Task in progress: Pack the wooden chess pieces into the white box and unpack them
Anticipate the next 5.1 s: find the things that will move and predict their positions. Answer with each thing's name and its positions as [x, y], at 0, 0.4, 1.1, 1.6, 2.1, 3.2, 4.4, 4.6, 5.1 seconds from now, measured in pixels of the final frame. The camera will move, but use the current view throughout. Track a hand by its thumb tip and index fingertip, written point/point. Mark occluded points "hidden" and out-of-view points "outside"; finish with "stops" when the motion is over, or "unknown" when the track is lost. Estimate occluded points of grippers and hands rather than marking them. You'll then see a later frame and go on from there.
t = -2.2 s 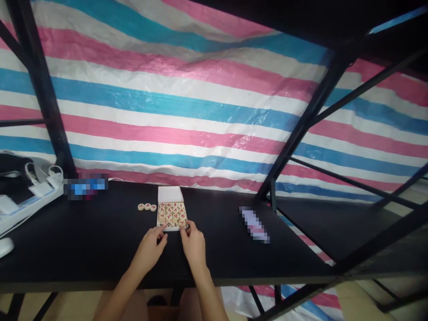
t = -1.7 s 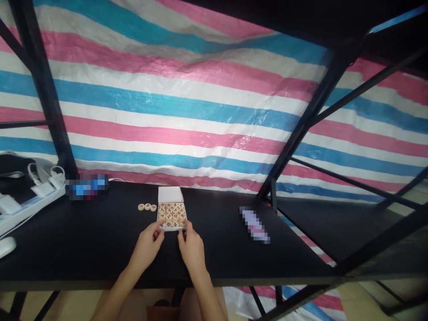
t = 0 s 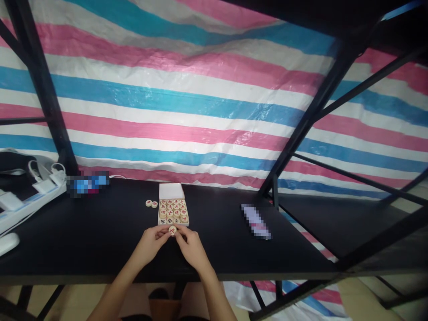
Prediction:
round wooden chess piece: [173, 230] [173, 229] [171, 231] [174, 233] [168, 228] [172, 221] hidden hidden hidden
round wooden chess piece: [148, 203] [148, 203] [148, 203] [148, 203] [148, 203] [148, 203] [148, 205] [143, 210] [168, 235]
left hand: [171, 234]/[175, 229] [170, 233]/[172, 230] [170, 234]/[172, 232] [171, 235]/[175, 233] [168, 232]/[170, 223] [168, 233]/[174, 227] [148, 207]/[151, 203] [144, 211]/[147, 209] [168, 239]/[172, 224]
right hand: [177, 232]/[171, 224] [177, 234]/[171, 230] [176, 233]/[170, 228] [177, 235]/[172, 233] [176, 236]/[170, 230] [179, 232]/[174, 219] [179, 232]/[175, 222] [178, 232]/[174, 226] [172, 235]/[169, 233]

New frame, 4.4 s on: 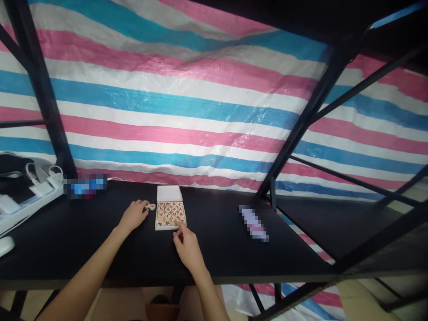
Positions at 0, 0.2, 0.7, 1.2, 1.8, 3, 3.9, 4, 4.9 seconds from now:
round wooden chess piece: [146, 207] [141, 212] [165, 237] [169, 236] [168, 235] [166, 222] stops
round wooden chess piece: [152, 207] [152, 207] [152, 207] [152, 207] [152, 207] [152, 207] [149, 210] [146, 213] [161, 221]
left hand: [147, 209]/[149, 205] [142, 213]/[145, 211] [166, 241]/[170, 226] [167, 237]/[170, 236] [165, 238]/[167, 235] [165, 227]/[166, 223] [149, 210]/[149, 211] [147, 214]/[146, 216] [155, 200]/[157, 199]
right hand: [177, 234]/[173, 224] [176, 234]/[172, 228] [170, 237]/[166, 235] [173, 236]/[169, 230] [172, 239]/[168, 235] [177, 240]/[172, 230] [175, 236]/[170, 235] [175, 237]/[170, 235] [184, 217]/[180, 216]

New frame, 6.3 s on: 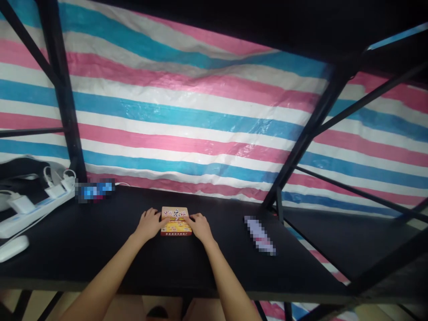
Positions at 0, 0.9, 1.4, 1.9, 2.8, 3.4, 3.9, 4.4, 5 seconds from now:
yellow printed box lid with white inside: [176, 220] [172, 235] [176, 215] [184, 207] [177, 206] [176, 219] [172, 209] [174, 210] [175, 213]
white box of chess pieces: hidden [173, 219] [174, 212] [175, 205] [181, 207] hidden hidden hidden hidden
left hand: [168, 218]/[164, 215] [163, 214]/[165, 213] [172, 219]/[173, 215] [176, 229]/[177, 210] [174, 221]/[173, 214] [173, 219]/[175, 215] [169, 212]/[167, 207] [170, 214]/[168, 209] [171, 214]/[170, 210]
right hand: [184, 217]/[186, 217] [183, 223]/[180, 220] [186, 212]/[184, 213] [174, 219]/[178, 208] [179, 217]/[185, 203] [186, 214]/[180, 214] unknown

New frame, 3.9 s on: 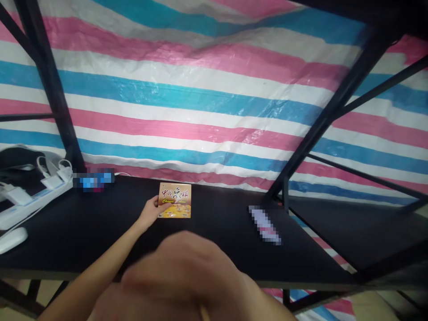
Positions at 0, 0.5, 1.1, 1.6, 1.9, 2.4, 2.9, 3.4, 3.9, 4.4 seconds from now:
yellow printed box lid with white inside: [175, 201] [177, 202] [178, 205] [177, 207] [179, 221] [180, 198] [178, 203] [194, 197] [179, 180] [186, 195]
left hand: [172, 204]/[169, 198] [173, 206]/[170, 200] [174, 206]/[173, 202] [167, 205]/[168, 199] [165, 204]/[170, 202] [170, 201]/[168, 195] [175, 208]/[173, 200] [174, 205]/[178, 201] [173, 205]/[171, 202] [181, 218]/[185, 207]

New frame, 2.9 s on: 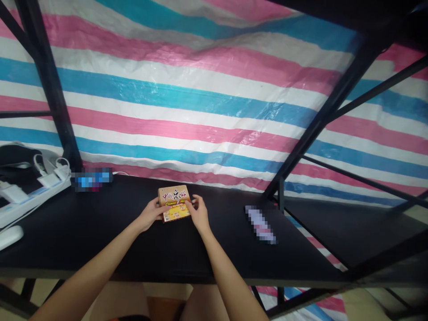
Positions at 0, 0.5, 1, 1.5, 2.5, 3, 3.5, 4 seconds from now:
yellow printed box lid with white inside: [175, 202] [191, 197] [176, 179] [184, 195] [179, 197] [179, 197] [182, 218] [180, 197]
left hand: [172, 207]/[170, 200] [171, 205]/[176, 200] [171, 204]/[169, 201] [178, 218]/[183, 206] [170, 203]/[170, 199] [170, 204]/[170, 201] [164, 205]/[169, 201] [169, 204]/[168, 198]
right hand: [188, 202]/[189, 197] [178, 206]/[180, 200] [185, 202]/[188, 196] [181, 203]/[178, 198] [187, 203]/[186, 199] [187, 203]/[185, 199] [187, 210]/[188, 204] [186, 205]/[189, 197]

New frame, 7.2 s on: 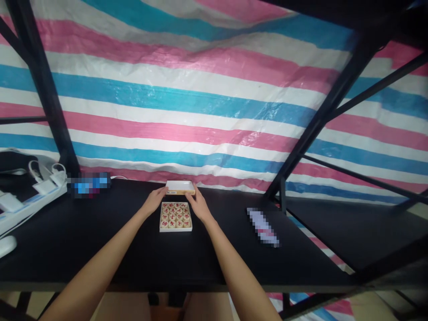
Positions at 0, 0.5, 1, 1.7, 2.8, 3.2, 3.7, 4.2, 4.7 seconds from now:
left hand: [166, 187]/[170, 189] [165, 194]/[165, 193] [164, 206]/[163, 208] [164, 207]/[165, 205] [164, 208]/[165, 205] [164, 208]/[163, 202] [165, 209]/[165, 205] stops
right hand: [187, 194]/[191, 182] [190, 200]/[187, 192] [189, 207]/[187, 208] [187, 209]/[186, 207] [195, 204]/[190, 201] [186, 213]/[183, 209] [186, 212]/[185, 212] [190, 209]/[190, 208] [195, 207]/[195, 212]

